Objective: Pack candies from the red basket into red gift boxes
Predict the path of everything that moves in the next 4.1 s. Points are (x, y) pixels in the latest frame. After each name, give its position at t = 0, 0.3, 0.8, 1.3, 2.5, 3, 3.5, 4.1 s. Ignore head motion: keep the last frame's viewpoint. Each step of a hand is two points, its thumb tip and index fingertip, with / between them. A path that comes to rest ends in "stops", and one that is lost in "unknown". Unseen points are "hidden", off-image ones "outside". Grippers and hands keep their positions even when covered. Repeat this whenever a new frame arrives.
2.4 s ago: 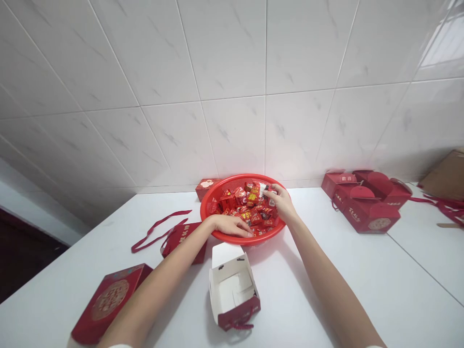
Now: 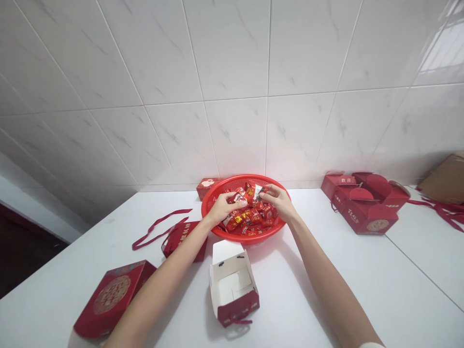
red gift box with red cord handles: (234, 285) (234, 285) (234, 285) (234, 285) (234, 285) (234, 285) (234, 285) (238, 296)
handful of red, white and yellow wrapped candies: (259, 193) (261, 193) (272, 187) (274, 187) (273, 187) (272, 189) (257, 193) (230, 304)
small dark red wrapped candy: hidden hidden hidden hidden (261, 222) (242, 213) (225, 301) (225, 301)
left hand: (250, 203)/(247, 198) (250, 205)/(248, 199) (245, 218)/(250, 213) (264, 226)/(268, 217) (258, 230)/(262, 223) (245, 223)/(255, 208) (213, 270)/(220, 259) (205, 278)/(224, 268)
right hand: (259, 194)/(262, 191) (257, 196)/(259, 192) (273, 182)/(273, 182) (273, 182)/(274, 181) (272, 183)/(274, 184) (270, 182)/(272, 182) (256, 199)/(256, 193) (234, 256)/(229, 250)

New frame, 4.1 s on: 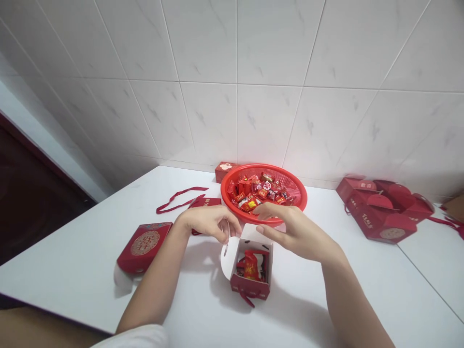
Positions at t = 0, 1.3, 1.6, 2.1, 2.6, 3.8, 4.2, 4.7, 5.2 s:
red gift box with red cord handles: (250, 266) (263, 271) (265, 267) (264, 269) (253, 258) (250, 256) (244, 257) (239, 253) (239, 251)
left hand: (225, 244)/(241, 240) (256, 261)/(257, 247) (258, 262)/(264, 250) (259, 268)/(263, 255) (251, 255)/(244, 248) (246, 221)/(244, 213) (249, 217)/(244, 212) (247, 221)/(243, 216) (245, 216)/(240, 212)
right hand: (258, 228)/(252, 223) (274, 267)/(277, 255) (279, 284)/(283, 276) (291, 282)/(289, 282) (287, 300)/(269, 277) (276, 280)/(264, 269) (272, 282)/(257, 270) (262, 262)/(263, 264) (258, 253)/(257, 250)

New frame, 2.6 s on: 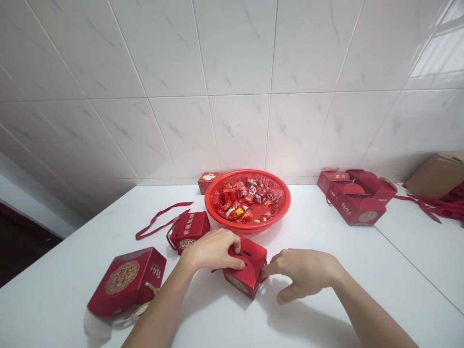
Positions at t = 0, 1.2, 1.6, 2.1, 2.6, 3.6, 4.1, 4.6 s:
red gift box with red cord handles: (246, 268) (241, 267) (234, 269) (229, 267) (227, 265) (269, 253) hidden hidden
left hand: (242, 265)/(235, 259) (230, 231)/(229, 223) (232, 227)/(229, 222) (231, 231)/(228, 227) (229, 226)/(224, 223) (269, 272)/(277, 227) (276, 260)/(283, 256) (287, 273)/(291, 270)
right hand: (283, 304)/(263, 284) (271, 286)/(259, 276) (267, 289)/(251, 279) (253, 270)/(256, 272) (247, 262)/(247, 259) (268, 230)/(266, 209) (412, 181)/(411, 177) unknown

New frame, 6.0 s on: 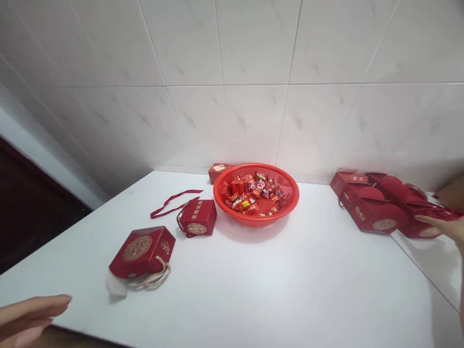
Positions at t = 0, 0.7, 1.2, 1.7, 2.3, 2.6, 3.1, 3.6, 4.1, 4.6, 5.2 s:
red gift box with beige rope handles: (142, 255) (152, 249) (159, 251) (223, 264) (238, 260) (242, 259) (248, 258) (247, 252) stops
right hand: (403, 197)/outside (305, 248)/(298, 223) (249, 282)/(234, 265) (240, 263)/(230, 250) (248, 247)/(255, 246) (255, 276)/(265, 249) (254, 287)/(264, 237) (272, 224)/(275, 214) (268, 178)/(269, 179) (270, 179)/(272, 177) (275, 171)/(276, 173)

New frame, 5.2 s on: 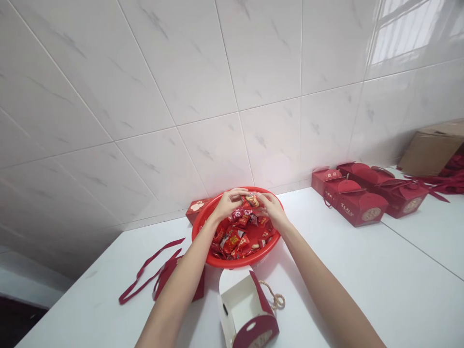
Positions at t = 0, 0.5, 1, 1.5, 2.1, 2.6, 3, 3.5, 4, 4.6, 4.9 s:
red snack packet with printed label: (253, 199) (268, 190) stops
left hand: (244, 202)/(251, 196) (256, 225)/(258, 212) (239, 231)/(241, 226) (241, 231)/(249, 208) (247, 226)/(254, 225) (266, 241)/(270, 221) (264, 240)/(268, 227) (248, 225)/(254, 222) (233, 229)/(236, 228) (233, 256)/(234, 257) (237, 254)/(241, 242)
right hand: (254, 195)/(257, 195) (262, 195)/(267, 191) stops

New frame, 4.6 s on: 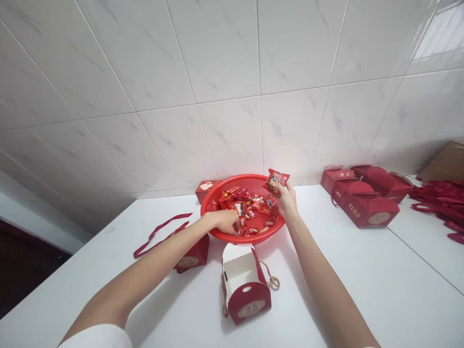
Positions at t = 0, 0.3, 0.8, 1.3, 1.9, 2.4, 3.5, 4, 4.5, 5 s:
red snack packet with printed label: (277, 180) (276, 180) (274, 181) (273, 181) (273, 181) (273, 181) (272, 182) (272, 182) (261, 190) (261, 191)
left hand: (236, 234)/(236, 235) (239, 234)/(243, 224) (231, 212)/(240, 194) (231, 227)/(237, 205) (246, 219)/(251, 206) (239, 216)/(240, 206) (233, 229)/(245, 221) (244, 207)/(246, 200) (242, 199)/(240, 194) (252, 204)/(246, 199)
right hand: (272, 183)/(277, 181) (271, 184)/(277, 181) (269, 185)/(274, 181) (269, 185)/(273, 182) (268, 186)/(273, 182) (268, 186)/(272, 183) (267, 186)/(272, 183) (267, 186)/(271, 183) (256, 194)/(263, 188) (253, 198)/(260, 189)

